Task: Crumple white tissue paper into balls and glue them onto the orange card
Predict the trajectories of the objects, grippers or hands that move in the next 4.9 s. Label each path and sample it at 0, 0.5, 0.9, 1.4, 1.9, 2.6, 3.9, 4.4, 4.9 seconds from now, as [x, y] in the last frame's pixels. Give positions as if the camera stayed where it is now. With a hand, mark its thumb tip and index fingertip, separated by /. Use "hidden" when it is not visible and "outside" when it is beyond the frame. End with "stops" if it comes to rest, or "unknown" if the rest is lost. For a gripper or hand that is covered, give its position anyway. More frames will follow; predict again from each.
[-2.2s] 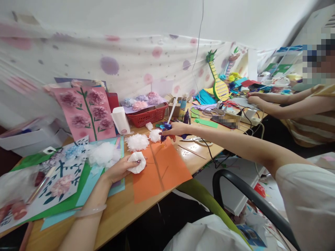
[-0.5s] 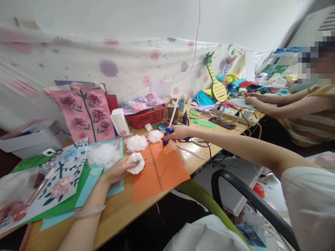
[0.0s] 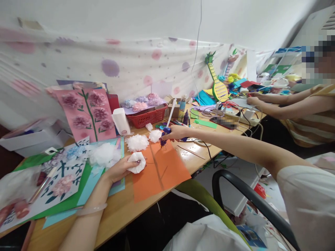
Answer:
blue hot glue gun: [166, 132] [164, 131] [164, 132] [164, 132] [166, 133] [169, 134] [217, 120] [216, 127] [216, 127]
folded white tissue piece: [137, 162] [137, 163] [137, 163] [137, 163] [137, 163] [137, 163] [137, 163] [142, 157] [144, 157]
left hand: [142, 164]/[143, 161] [143, 164]/[144, 163] [143, 164]/[143, 162] [143, 164]/[144, 162] [143, 164]/[144, 161] [143, 164]/[144, 161] [143, 163]/[143, 161] [148, 152]/[144, 152] [141, 149]/[143, 149]
right hand: [160, 140]/[170, 142] [158, 138]/[168, 140] [158, 137]/[168, 141] [158, 138]/[169, 140] [161, 140]/[171, 142] [163, 141]/[171, 143] [205, 117]/[209, 129] unknown

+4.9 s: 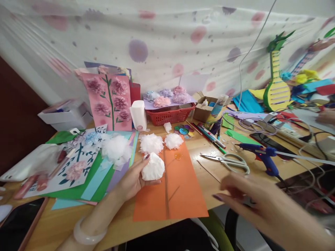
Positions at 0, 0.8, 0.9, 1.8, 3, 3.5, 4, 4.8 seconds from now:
folded white tissue piece: [153, 168] [177, 179] [180, 178] [170, 176] [186, 208] [186, 208] [185, 203] [188, 194]
left hand: [152, 158]/[155, 157] [177, 173]/[177, 163] [181, 173]/[179, 162] [179, 171]/[175, 163] [192, 208]/[188, 188] [191, 205]/[188, 187] [186, 198]/[187, 189] [190, 189]/[183, 177]
right hand: [216, 204]/[227, 203] [188, 181]/[183, 182] [190, 178]/[185, 178] [182, 172]/[180, 174] [205, 197]/[198, 205] [196, 195]/[188, 202] [192, 202]/[181, 199] [202, 201]/[187, 196]

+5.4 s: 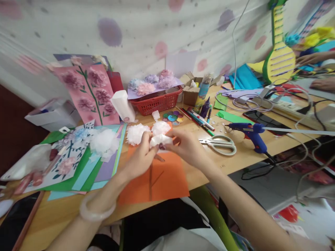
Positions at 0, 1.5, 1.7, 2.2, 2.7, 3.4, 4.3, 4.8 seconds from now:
folded white tissue piece: [161, 141] [166, 138] [165, 137] [166, 139] [166, 140] [169, 141] [167, 138] [166, 139]
left hand: [160, 145]/[158, 143] [159, 141]/[161, 144] [159, 141]/[160, 145] [159, 143]/[162, 146] [157, 152]/[166, 147] [162, 153]/[169, 143] [165, 137]/[167, 138] [168, 159]/[166, 173]
right hand: [164, 147]/[163, 145] [173, 138]/[169, 139] [174, 139]/[170, 141] [171, 142]/[171, 144] [176, 149]/[169, 147] [180, 147]/[167, 146] [168, 133]/[178, 142] [169, 156]/[187, 160]

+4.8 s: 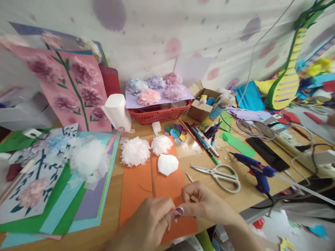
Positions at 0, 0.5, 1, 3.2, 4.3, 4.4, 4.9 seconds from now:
thin wooden stick: [191, 178] [191, 178] [191, 178] [191, 178] [203, 187] [203, 186] [205, 185]
left hand: [173, 208]/[169, 227] [138, 181]/[137, 181] [157, 187]/[163, 190] [95, 174]/[105, 167] [192, 175]/[195, 171] [194, 174]/[194, 172] [193, 169]/[194, 168]
right hand: [176, 211]/[195, 209] [204, 156]/[195, 171] [194, 168]/[159, 167] [203, 190]/[204, 194] [206, 190]/[204, 193] [207, 190]/[205, 195] [209, 191]/[208, 195]

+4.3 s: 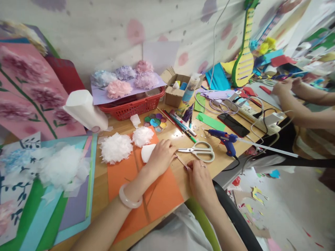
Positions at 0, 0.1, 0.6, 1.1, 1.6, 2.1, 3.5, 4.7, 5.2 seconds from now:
thin wooden stick: [184, 163] [185, 162] [189, 157] [200, 153] [201, 143] [185, 155] [151, 179] [176, 178] [179, 175]
left hand: [175, 156]/[177, 152] [176, 155]/[176, 153] [174, 150]/[175, 149] [183, 153]/[178, 158] [170, 141]/[170, 152] unknown
right hand: [188, 166]/[187, 169] [189, 165]/[188, 170] [190, 165]/[190, 169] [192, 166]/[193, 177] [197, 157]/[190, 147] [183, 174]/[178, 168] [161, 182]/[152, 170] [161, 176]/[156, 165] [177, 176]/[170, 163]

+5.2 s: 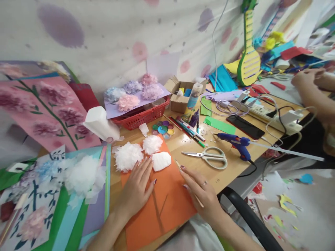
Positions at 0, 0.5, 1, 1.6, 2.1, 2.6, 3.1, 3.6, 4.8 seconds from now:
folded white tissue piece: [161, 161] [161, 170] [162, 180] stops
orange card with drawn stem: [154, 191] [149, 201] [143, 211] [138, 208] stops
thin wooden stick: [188, 183] [175, 149] [171, 152] [168, 154] [166, 153] [163, 154] [153, 156] [174, 160] [197, 169]
left hand: [154, 178]/[157, 160] [156, 196]/[148, 164] [151, 196]/[153, 167] [179, 207]/[169, 182] [179, 206]/[168, 182] [178, 206]/[169, 182] [178, 204]/[169, 182] [175, 200]/[163, 176] [175, 204]/[169, 177]
right hand: [188, 183]/[179, 171] [172, 146]/[170, 154] [169, 142]/[169, 155] [166, 150]/[170, 161] [161, 146]/[168, 158] [158, 151]/[164, 159] [152, 158]/[155, 163] [168, 158]/[170, 171] [192, 163]/[187, 171]

